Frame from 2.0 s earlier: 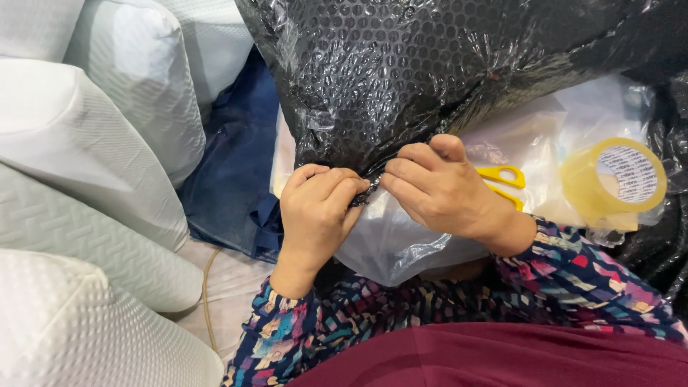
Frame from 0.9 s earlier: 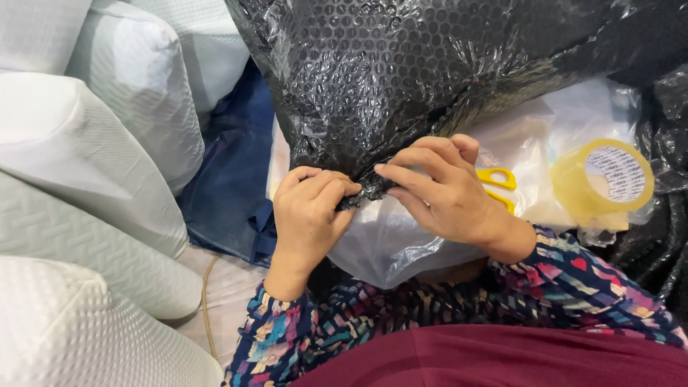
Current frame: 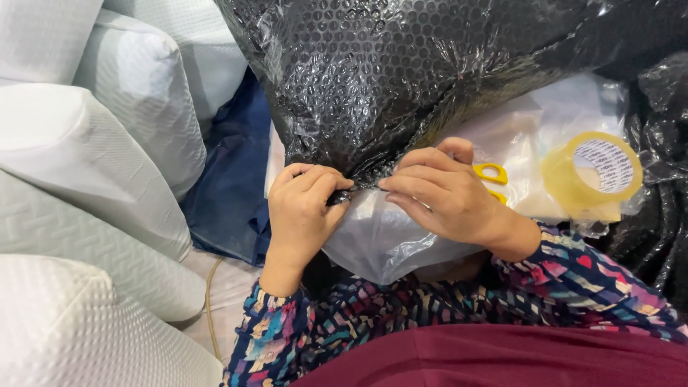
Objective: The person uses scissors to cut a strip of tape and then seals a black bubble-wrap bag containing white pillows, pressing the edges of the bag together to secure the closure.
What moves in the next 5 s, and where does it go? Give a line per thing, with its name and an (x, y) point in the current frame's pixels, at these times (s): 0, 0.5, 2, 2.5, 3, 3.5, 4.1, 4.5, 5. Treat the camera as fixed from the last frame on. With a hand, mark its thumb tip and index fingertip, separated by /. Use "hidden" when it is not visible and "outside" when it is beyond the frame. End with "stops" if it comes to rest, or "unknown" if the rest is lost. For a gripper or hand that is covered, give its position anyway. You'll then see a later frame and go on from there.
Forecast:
left hand: (351, 187)/(348, 187) (342, 190)/(343, 182) (330, 170)/(339, 156) (331, 164)/(335, 133) (330, 161)/(334, 131) (330, 160)/(332, 142) (331, 234)/(279, 218) (299, 210)/(265, 196) (279, 192)/(268, 187)
right hand: (388, 191)/(384, 184) (371, 191)/(369, 161) (357, 115)/(339, 108) (353, 120)/(331, 76) (356, 115)/(341, 77) (370, 123)/(351, 121) (350, 130)/(342, 127) stops

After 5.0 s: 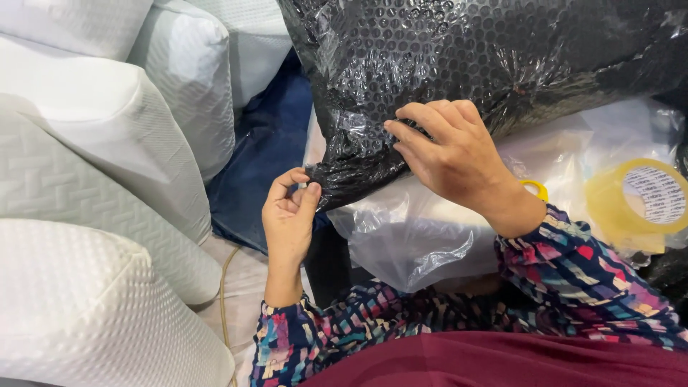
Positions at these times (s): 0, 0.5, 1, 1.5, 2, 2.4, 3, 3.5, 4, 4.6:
left hand: (315, 186)/(305, 181) (346, 203)/(317, 186) (326, 192)/(312, 194) (310, 193)/(290, 195) (307, 190)/(296, 190) (324, 202)/(308, 172) (325, 204)/(310, 171) (325, 196)/(310, 191) (335, 197)/(325, 189) (333, 200)/(329, 201)
right hand: (399, 136)/(389, 126) (400, 138)/(389, 126) (363, 164)/(359, 156) (322, 175)/(322, 177) (319, 194)/(323, 192) (325, 190)/(327, 190) (327, 188)/(329, 185) (333, 180)/(334, 179) (332, 181)/(335, 187) (333, 180)/(340, 186)

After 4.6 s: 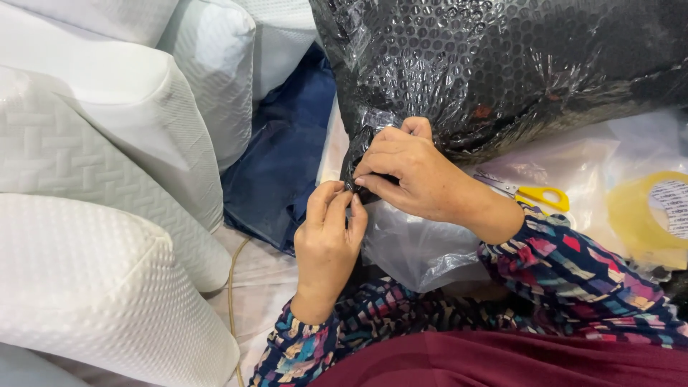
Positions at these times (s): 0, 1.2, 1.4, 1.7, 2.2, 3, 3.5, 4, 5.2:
black bubble-wrap bag: (484, 69) (485, 68) (486, 66) (488, 65) (499, 58) (492, 64) (486, 66) (480, 68) (478, 76)
left hand: (354, 196)/(350, 197) (350, 196)/(349, 195) (349, 195)/(345, 189) (351, 188)/(327, 174) (400, 173)/(396, 167) (339, 183)/(332, 160) (343, 196)/(319, 171) (345, 201)/(317, 178) (353, 190)/(344, 186)
right hand: (358, 176)/(363, 182) (359, 175)/(364, 182) (359, 175)/(363, 183) (363, 171)/(359, 175) (391, 157)/(365, 116) (368, 176)/(360, 164) (366, 165)/(357, 167) (359, 170)/(349, 163) (360, 174)/(346, 130)

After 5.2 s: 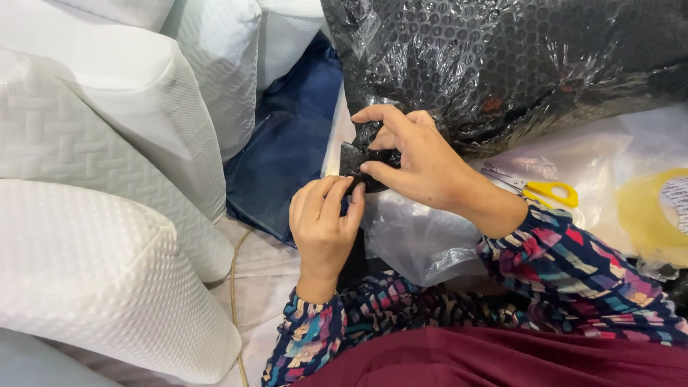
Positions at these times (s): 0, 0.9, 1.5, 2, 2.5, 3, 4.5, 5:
left hand: (360, 182)/(351, 178) (362, 171)/(352, 168) (357, 167)/(355, 165) (356, 169)/(357, 173) (352, 175)/(354, 181) (356, 185)/(339, 163) (355, 190)/(350, 198) (350, 195)/(355, 205)
right hand: (367, 166)/(354, 120) (368, 168)/(361, 158) (368, 166)/(357, 163) (367, 167)/(360, 167) (367, 168)/(367, 171) (376, 159)/(365, 155) (374, 213)/(369, 212) (377, 202)/(369, 188)

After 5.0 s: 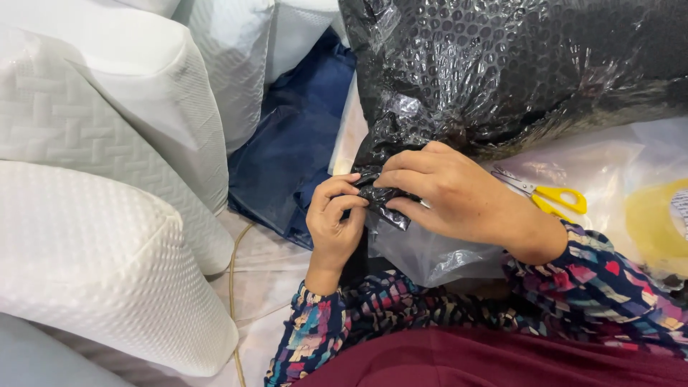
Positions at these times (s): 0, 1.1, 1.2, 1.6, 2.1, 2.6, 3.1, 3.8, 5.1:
black bubble-wrap bag: (505, 70) (506, 68) (504, 69) (504, 69) (511, 66) (514, 66) stops
left hand: (359, 193)/(364, 203) (355, 184)/(343, 180) (355, 182)/(345, 179) (355, 176)/(350, 169) (378, 162)/(366, 158) (375, 166)/(373, 161) (372, 169)/(367, 171) (369, 171)/(368, 175) (374, 173)/(373, 172)
right hand: (388, 201)/(381, 186) (386, 158)/(375, 142) (388, 156)/(377, 141) (387, 158)/(378, 132) (387, 156)/(386, 142) (388, 153)/(387, 144) (389, 154)/(389, 145) (389, 160)/(386, 145) (389, 165)/(384, 155)

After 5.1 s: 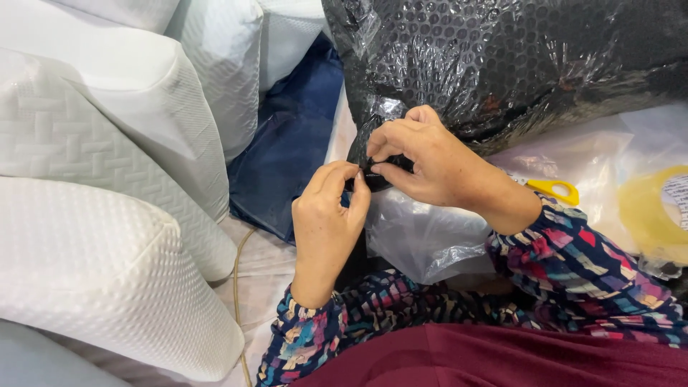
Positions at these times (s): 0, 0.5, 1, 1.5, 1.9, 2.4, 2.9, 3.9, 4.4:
left hand: (361, 173)/(360, 173) (345, 174)/(346, 172) (383, 178)/(382, 172) (381, 182)/(384, 182) (373, 188)/(379, 190) (321, 176)/(325, 174) (332, 194)/(333, 171) (332, 195)/(337, 192) (344, 179)/(331, 162)
right hand: (376, 165)/(369, 155) (377, 159)/(372, 139) (374, 173)/(365, 125) (376, 176)/(361, 119) (376, 190)/(369, 119) (415, 194)/(399, 127) (412, 188)/(394, 142) (380, 218)/(366, 175) (363, 154)/(355, 133)

